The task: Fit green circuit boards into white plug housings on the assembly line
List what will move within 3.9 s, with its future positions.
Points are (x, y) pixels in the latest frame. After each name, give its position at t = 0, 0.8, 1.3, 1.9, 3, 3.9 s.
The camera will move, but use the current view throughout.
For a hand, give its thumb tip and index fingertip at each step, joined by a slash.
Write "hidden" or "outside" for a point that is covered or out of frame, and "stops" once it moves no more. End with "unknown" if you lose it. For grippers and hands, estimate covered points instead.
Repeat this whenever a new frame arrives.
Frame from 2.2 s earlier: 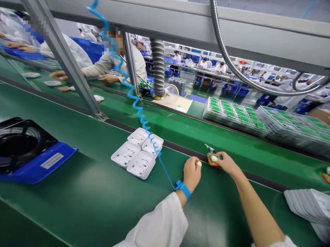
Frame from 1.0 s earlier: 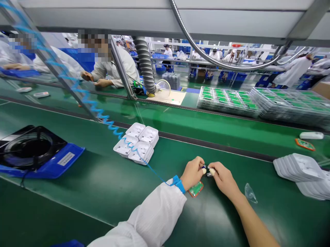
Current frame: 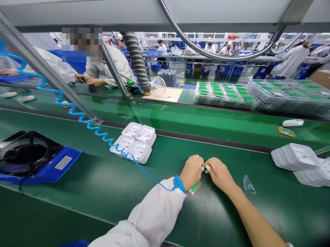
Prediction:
green circuit board in orange frame: (194, 187) (194, 187) (194, 187) (194, 187) (212, 170) (212, 170)
white plug housing: (123, 144) (121, 146) (148, 142) (195, 166) (192, 169) (191, 169)
left hand: (200, 167)/(203, 168) (126, 138)/(126, 136) (140, 142)/(142, 135) (192, 168)/(195, 157) (189, 160)/(193, 160) (188, 160)/(192, 159)
right hand: (210, 167)/(206, 169) (198, 165)/(202, 167) (195, 168)/(195, 168) (203, 166)/(197, 161) (195, 168)/(194, 170) (195, 168)/(193, 169)

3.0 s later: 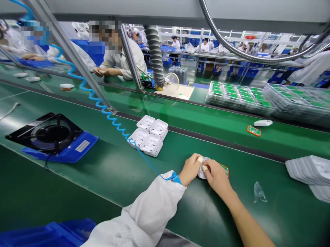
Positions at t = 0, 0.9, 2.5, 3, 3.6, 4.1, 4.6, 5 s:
green circuit board in orange frame: (224, 171) (223, 171) (205, 164) (238, 138) (237, 127) stops
white plug housing: (204, 168) (202, 167) (202, 167) (240, 128) (244, 120) stops
white plug housing: (151, 143) (151, 143) (151, 143) (151, 143) (151, 143) (153, 141) (185, 147) (182, 149)
left hand: (200, 159)/(204, 159) (199, 159)/(203, 158) (200, 158)/(205, 155) (202, 159)/(204, 155) (197, 156)/(200, 154) (155, 144)/(155, 142) (189, 152)/(190, 152) (214, 165)/(218, 154)
right hand: (205, 167)/(204, 168) (205, 167)/(203, 168) (205, 170)/(203, 164) (240, 131)/(247, 126) (203, 153)/(200, 151) (205, 157)/(201, 155) (204, 157)/(201, 153) (203, 153)/(202, 150)

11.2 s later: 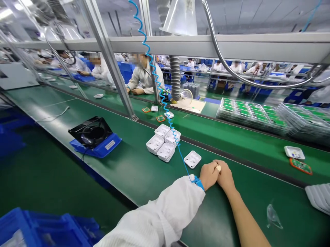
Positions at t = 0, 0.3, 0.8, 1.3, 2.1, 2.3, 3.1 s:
right hand: (215, 167)/(212, 163) (216, 167)/(212, 164) (216, 166)/(213, 163) (216, 166)/(213, 163) (227, 162)/(224, 158) (249, 155)/(249, 153) (243, 138)/(243, 138)

